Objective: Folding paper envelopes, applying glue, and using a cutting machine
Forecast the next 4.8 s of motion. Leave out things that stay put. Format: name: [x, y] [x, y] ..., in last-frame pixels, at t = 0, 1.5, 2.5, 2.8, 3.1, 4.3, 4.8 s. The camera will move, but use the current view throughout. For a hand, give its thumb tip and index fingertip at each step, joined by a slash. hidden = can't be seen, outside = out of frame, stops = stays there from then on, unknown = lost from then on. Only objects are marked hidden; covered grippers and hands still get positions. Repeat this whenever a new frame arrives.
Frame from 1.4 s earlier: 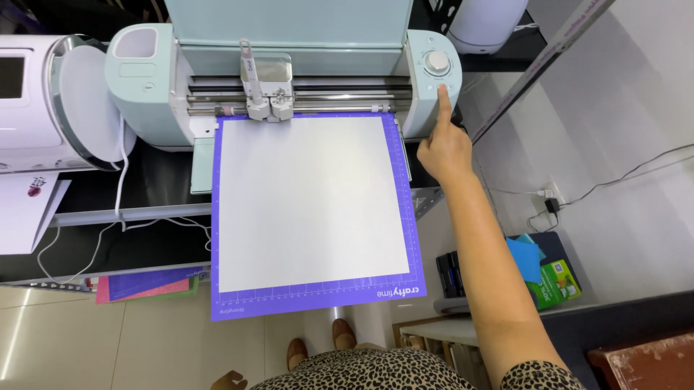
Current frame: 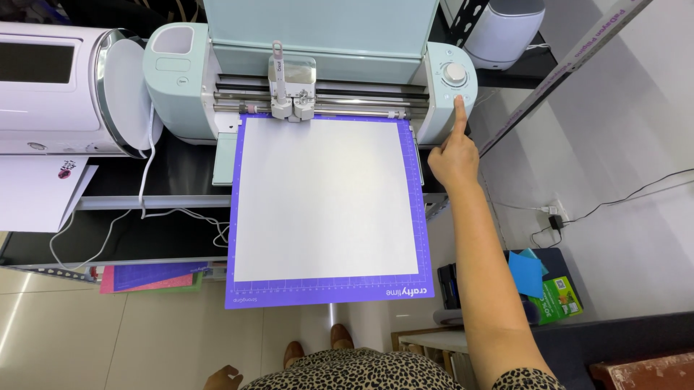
right hand: [445, 152]/[462, 98] [446, 152]/[461, 97] [444, 152]/[459, 96] [442, 151]/[458, 96] [442, 151]/[456, 96] [463, 215]/[497, 165] [416, 342]/[422, 299]

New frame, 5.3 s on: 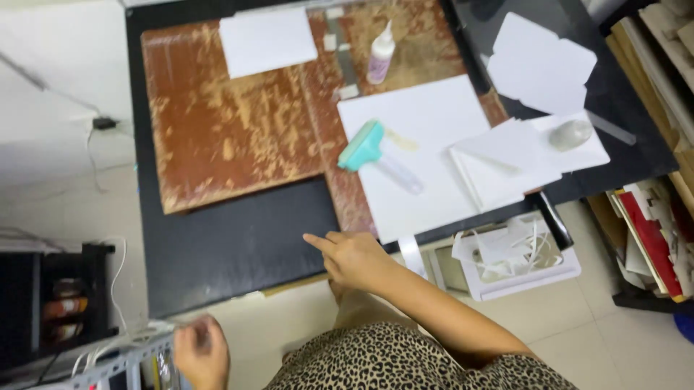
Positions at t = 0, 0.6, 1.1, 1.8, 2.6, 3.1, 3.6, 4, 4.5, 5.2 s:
white paper envelope: [268, 41] [270, 37] [222, 81] [226, 118] [235, 123] stops
glue bottle with purple label: [381, 56] [381, 56] [381, 56] [381, 56] [325, 5] [263, 45] [258, 51] [260, 53] [259, 52] [265, 55]
left hand: [205, 319]/[206, 328] [265, 71]/[232, 39] [252, 115]/[242, 115] [273, 153]/[277, 136] [284, 132]/[278, 108] [284, 137]/[281, 112] stops
right hand: [329, 257]/[305, 235] [429, 231]/[419, 210] [359, 225]/[357, 213] [382, 88]/[398, 63] [330, 8]/outside [261, 56]/[267, 39] [257, 57]/[264, 45] [259, 59]/[267, 48] [257, 58]/[265, 47] [261, 62]/[269, 50]

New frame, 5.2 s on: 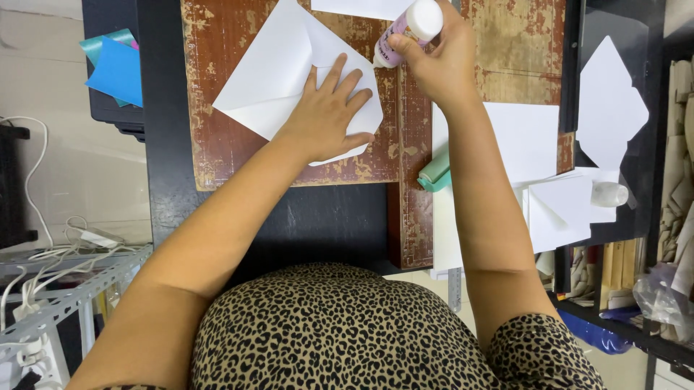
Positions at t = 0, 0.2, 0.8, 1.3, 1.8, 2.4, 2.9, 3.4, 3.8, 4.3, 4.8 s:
glue bottle with purple label: [408, 34] [410, 40] [416, 67] [420, 87] [419, 80] [418, 77] [419, 70] [412, 37] [425, 25] [344, 136] [327, 136]
left hand: [374, 136]/[369, 92] [369, 123]/[367, 92] [369, 123]/[367, 92] [369, 124]/[367, 93] [369, 124]/[367, 93] [369, 123]/[367, 92] [369, 123]/[367, 92] [368, 122]/[366, 94] [349, 108]/[366, 93] [336, 118]/[351, 106] [332, 132]/[351, 102]
right hand: [392, 35]/[409, 23] [391, 42]/[415, 33] [398, 71]/[421, 63] [402, 92]/[427, 81] [402, 84]/[424, 73] [401, 79]/[421, 75] [403, 74]/[425, 64] [395, 38]/[416, 29] [415, 20]/[424, 14] [329, 150]/[340, 123] [308, 151]/[324, 119]

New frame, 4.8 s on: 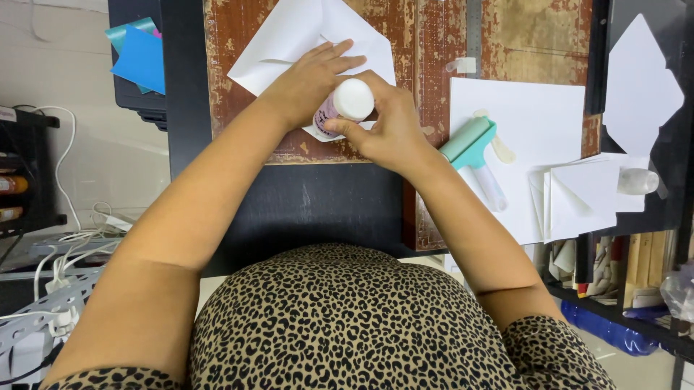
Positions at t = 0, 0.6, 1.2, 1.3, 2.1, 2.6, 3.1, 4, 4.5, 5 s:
white paper envelope: [311, 63] [312, 63] [313, 63] [313, 63] [312, 63] [313, 64] [316, 63] [326, 75] [331, 87] [327, 87]
glue bottle with purple label: [343, 108] [342, 111] [348, 115] [346, 114] [357, 114] [384, 113] [411, 111] [578, 50] [553, 47] [553, 47]
left hand: [348, 111]/[366, 81] [346, 114]/[364, 85] [339, 112]/[367, 85] [337, 119]/[368, 82] [345, 99]/[370, 84] [356, 101]/[368, 83] [356, 100]/[368, 81] [300, 95]/[283, 40] [255, 100]/[268, 46] [264, 95]/[271, 44]
right hand: [323, 123]/[340, 90] [321, 128]/[336, 96] [325, 130]/[339, 94] [324, 130]/[338, 94] [332, 130]/[345, 96] [357, 126]/[375, 105] [387, 117]/[407, 105] [543, 49]/[569, 35] [541, 77]/[594, 45] [374, 119]/[390, 74]

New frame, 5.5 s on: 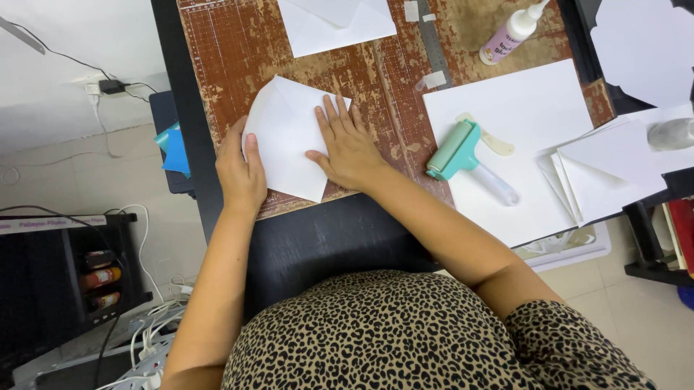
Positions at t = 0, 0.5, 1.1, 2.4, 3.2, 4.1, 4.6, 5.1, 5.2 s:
white paper envelope: [295, 139] [300, 136] [300, 133] [299, 132] [311, 149] [603, 135] [597, 157] [602, 155] [609, 157]
left hand: [248, 137]/[246, 118] [281, 152]/[256, 120] [292, 156]/[273, 122] [292, 156]/[277, 117] [316, 177]/[283, 121] [360, 91]/[349, 61] [373, 107]/[364, 89] [370, 109]/[362, 92] [368, 109]/[361, 97]
right hand: [306, 153]/[317, 110] [292, 211]/[282, 165] [314, 136]/[314, 101] [303, 152]/[300, 118] [323, 131]/[343, 100] [666, 153]/[673, 148] [646, 160]/[671, 176] [634, 181]/[669, 182] [656, 180]/[672, 181]

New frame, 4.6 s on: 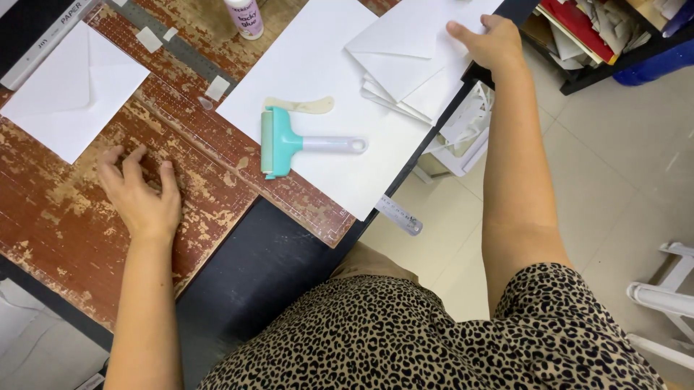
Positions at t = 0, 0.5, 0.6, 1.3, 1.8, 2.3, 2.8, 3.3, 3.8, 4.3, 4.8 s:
white paper envelope: [418, 46] [417, 43] [419, 43] [160, 203] [106, 232] [95, 231] [98, 234] [98, 236] [96, 236] [115, 253] [111, 253]
cream bone folder: [300, 105] [300, 105] [300, 105] [300, 105] [300, 105] [304, 86] [179, 221] [191, 231] [216, 229] [218, 205] [194, 190]
left hand: [164, 160]/[145, 148] [164, 163]/[146, 153] [161, 165]/[145, 158] [189, 261]/[165, 251] [164, 254]/[156, 227] [138, 243]/[129, 216] [143, 236]/[134, 218] [149, 235]/[134, 217] [149, 233]/[109, 213] [144, 273]/[138, 255] [159, 252]/[115, 228]
right hand: [450, 24]/[488, 19] [454, 49]/[485, 27] [466, 38]/[481, 28] [158, 162]/[154, 144] [297, 97]/[281, 89] [327, 100]/[311, 77] [198, 223]/[176, 220] [212, 228]/[189, 229] [229, 230]/[215, 225] [218, 203]/[203, 206] [192, 195]/[177, 191]

